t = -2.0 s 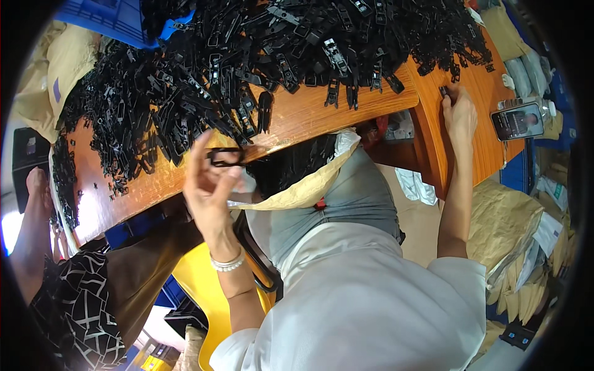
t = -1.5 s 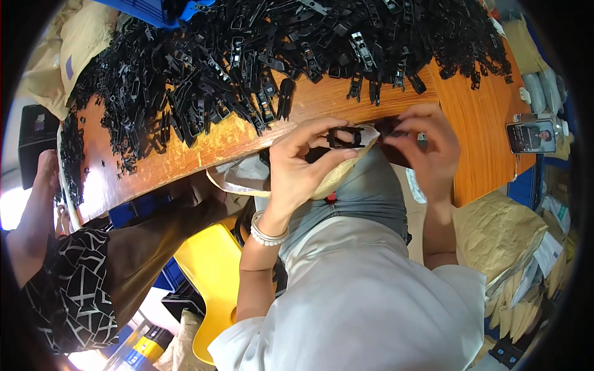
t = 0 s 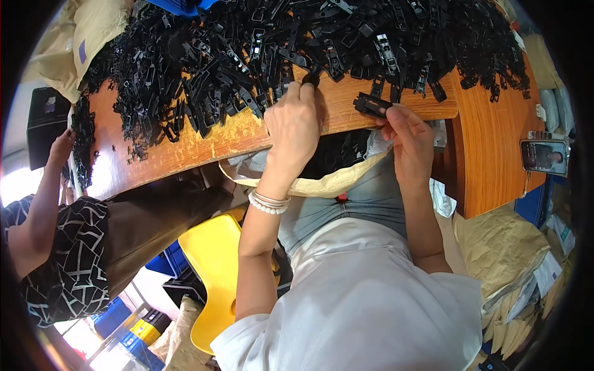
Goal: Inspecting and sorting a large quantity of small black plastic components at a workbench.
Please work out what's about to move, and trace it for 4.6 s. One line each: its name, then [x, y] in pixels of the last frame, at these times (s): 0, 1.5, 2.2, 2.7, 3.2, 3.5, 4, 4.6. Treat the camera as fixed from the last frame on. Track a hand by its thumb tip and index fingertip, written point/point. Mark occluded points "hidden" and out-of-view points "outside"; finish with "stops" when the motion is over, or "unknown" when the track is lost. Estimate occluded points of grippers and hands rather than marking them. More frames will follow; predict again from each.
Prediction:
black plastic buckle frame: [371, 105] [363, 116] [347, 129] [452, 114] [461, 126] [460, 123] [409, 109] [374, 147]
long black plastic clip piece: [311, 80] [349, 117] hidden hidden hidden hidden hidden hidden
black plastic clip lever: hidden hidden hidden hidden hidden hidden [397, 86] [361, 153]
left hand: [310, 104]/[309, 95] [338, 123]/[345, 116] [366, 138]/[362, 136] [449, 85]/[448, 76] [467, 65]/[464, 60] [473, 53]/[464, 42] [372, 92]/[389, 92] [347, 139]/[366, 117]
right hand: [390, 113]/[384, 104] [384, 112]/[376, 114] [368, 134]/[372, 123] [464, 131]/[456, 122] [476, 141]/[468, 133] [473, 138]/[466, 129] [434, 113]/[428, 96] [394, 120]/[373, 115]

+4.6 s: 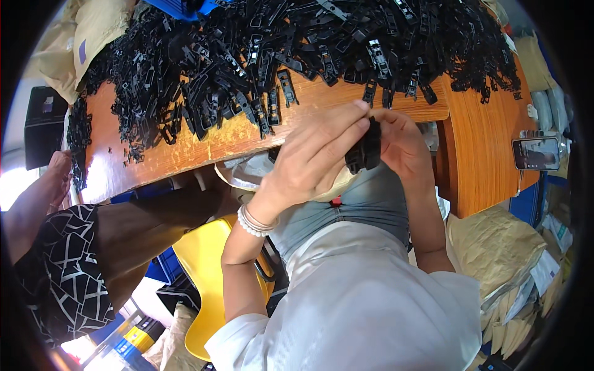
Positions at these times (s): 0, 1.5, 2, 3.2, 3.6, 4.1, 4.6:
black plastic buckle frame: hidden hidden [181, 119] [193, 91] [307, 119] [353, 136] [363, 139]
small black plastic insert: hidden hidden hidden hidden [463, 112] [373, 140] hidden
left hand: [341, 139]/[360, 117] [187, 117]/[183, 119] [175, 120]/[177, 113] [194, 97]/[188, 92] [300, 126]/[301, 94] [349, 153]/[347, 118] [355, 152]/[359, 128]
right hand: [387, 121]/[366, 116] [361, 141]/[351, 136] unknown

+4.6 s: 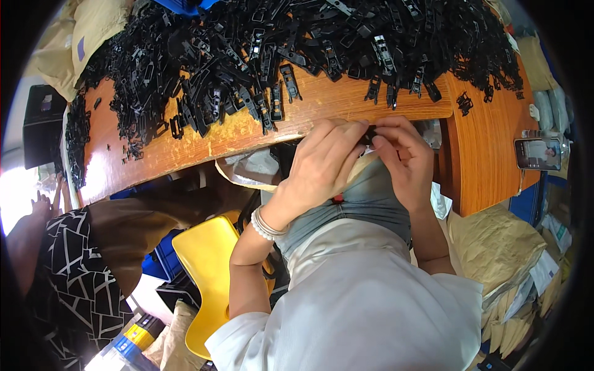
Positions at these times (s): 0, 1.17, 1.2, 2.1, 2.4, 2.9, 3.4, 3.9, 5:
black plastic buckle frame: [368, 135] [332, 116] [331, 115] [348, 106] [353, 106] [334, 121] [328, 137] [312, 142] hidden
black plastic clip lever: hidden hidden hidden hidden outside [326, 103] [322, 125] hidden hidden
black plastic buckle frame: [176, 126] [176, 126] [176, 126] [176, 126] [176, 126] [176, 126] [176, 126] [176, 126] [214, 114]
left hand: [359, 148]/[364, 124] [320, 129]/[314, 111] [321, 127]/[316, 110] outside outside [315, 119]/[317, 108] [328, 150]/[320, 122] [225, 124]/[220, 115] [219, 124]/[203, 109]
right hand: [375, 142]/[373, 134] [356, 119]/[354, 112] [356, 119]/[354, 112] [373, 112]/[362, 99] [376, 114]/[367, 101] [352, 120]/[347, 101] [342, 137]/[340, 110] [338, 136]/[329, 126] [468, 111]/[475, 106]

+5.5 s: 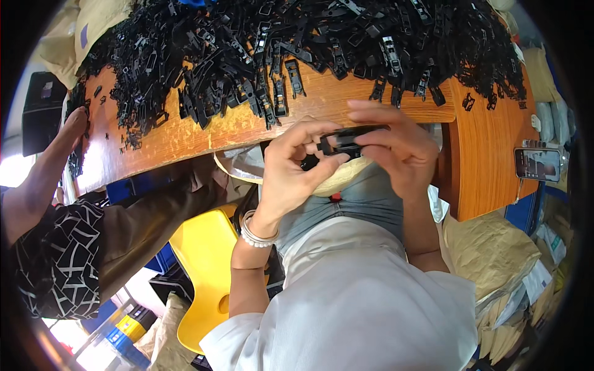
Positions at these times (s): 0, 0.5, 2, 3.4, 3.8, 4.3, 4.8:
black plastic buckle frame: [342, 144] [373, 130] [330, 125] [343, 117] [338, 130] [331, 135] hidden
long black plastic clip piece: [294, 78] [294, 78] [324, 123] hidden hidden hidden hidden
black plastic clip lever: hidden hidden hidden [323, 103] [332, 113] [322, 127] hidden
left hand: [340, 159]/[334, 126] [310, 103]/[303, 96] [330, 134]/[332, 131] [306, 130]/[321, 92] [328, 142]/[326, 111] [324, 153]/[316, 120] [163, 124]/[163, 119]
right hand: [373, 143]/[370, 131] [380, 145]/[377, 127] [344, 139]/[344, 118] [361, 123]/[359, 101] [353, 128]/[354, 97] [351, 131]/[344, 106] [351, 148]/[334, 142]

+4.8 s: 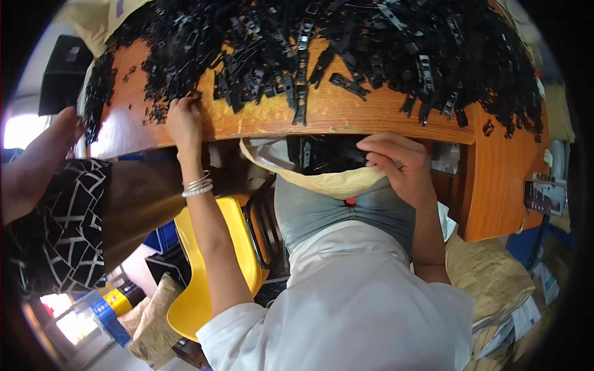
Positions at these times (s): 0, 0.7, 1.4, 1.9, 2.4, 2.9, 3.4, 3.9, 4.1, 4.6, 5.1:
black plastic buckle frame: [194, 98] [289, 105] [377, 162] [412, 133] [381, 125] [367, 125] [375, 129] [386, 137] [383, 135] [380, 132] [380, 130]
small black plastic insert: [488, 128] [490, 126] [395, 156] hidden hidden hidden hidden hidden hidden hidden hidden
long black plastic clip piece: [349, 85] [349, 85] [349, 85] [353, 90] [359, 123] [362, 122] hidden hidden hidden hidden hidden
left hand: [192, 102]/[192, 98] [287, 102]/[267, 72] [369, 143]/[391, 143] [347, 97]/[347, 81] [357, 135]/[353, 113] [371, 131]/[371, 127] [386, 136]/[380, 134] [326, 21]/[329, 17] [328, 38]/[331, 32] outside outside
right hand: [377, 153]/[363, 145] [488, 129]/[493, 131] [401, 159]/[392, 154] [417, 146]/[418, 139] [405, 128]/[398, 125] [387, 140]/[389, 137] [391, 140]/[395, 122] [403, 141]/[397, 131] [400, 139]/[394, 131] [397, 135]/[392, 128] [397, 134]/[391, 125]

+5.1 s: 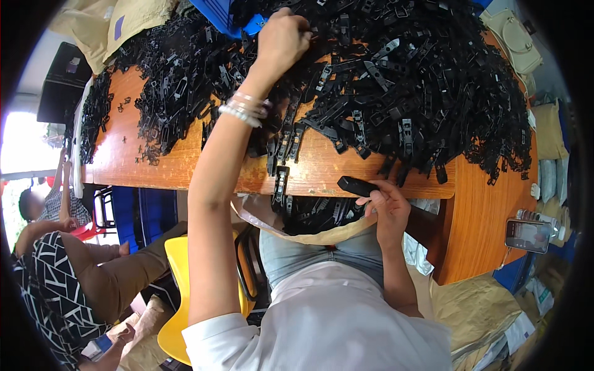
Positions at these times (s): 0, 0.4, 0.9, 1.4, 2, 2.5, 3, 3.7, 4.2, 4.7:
black plastic buckle frame: [358, 186] [362, 184] [347, 196] [337, 202] hidden hidden hidden hidden hidden hidden
black plastic clip lever: hidden [313, 85] [344, 174] [334, 195] hidden hidden hidden hidden hidden hidden
black plastic buckle frame: hidden hidden hidden hidden hidden hidden [191, 120] [350, 231] hidden hidden
left hand: [307, 34]/[303, 26] [308, 91]/[299, 86] [331, 194]/[338, 171] [330, 212]/[334, 190] [198, 149]/[197, 143] [189, 114]/[174, 108] [182, 114]/[177, 114] [319, 214]/[318, 203] [187, 121]/[185, 119] [176, 113]/[170, 115]
right hand: [374, 191]/[369, 181] [377, 190]/[373, 178] [360, 204]/[361, 191] [356, 200]/[353, 180] [343, 216]/[336, 209] [357, 216]/[353, 211] [372, 211]/[367, 207] [348, 199]/[329, 186] [431, 213]/[417, 205] [423, 209]/[419, 201]

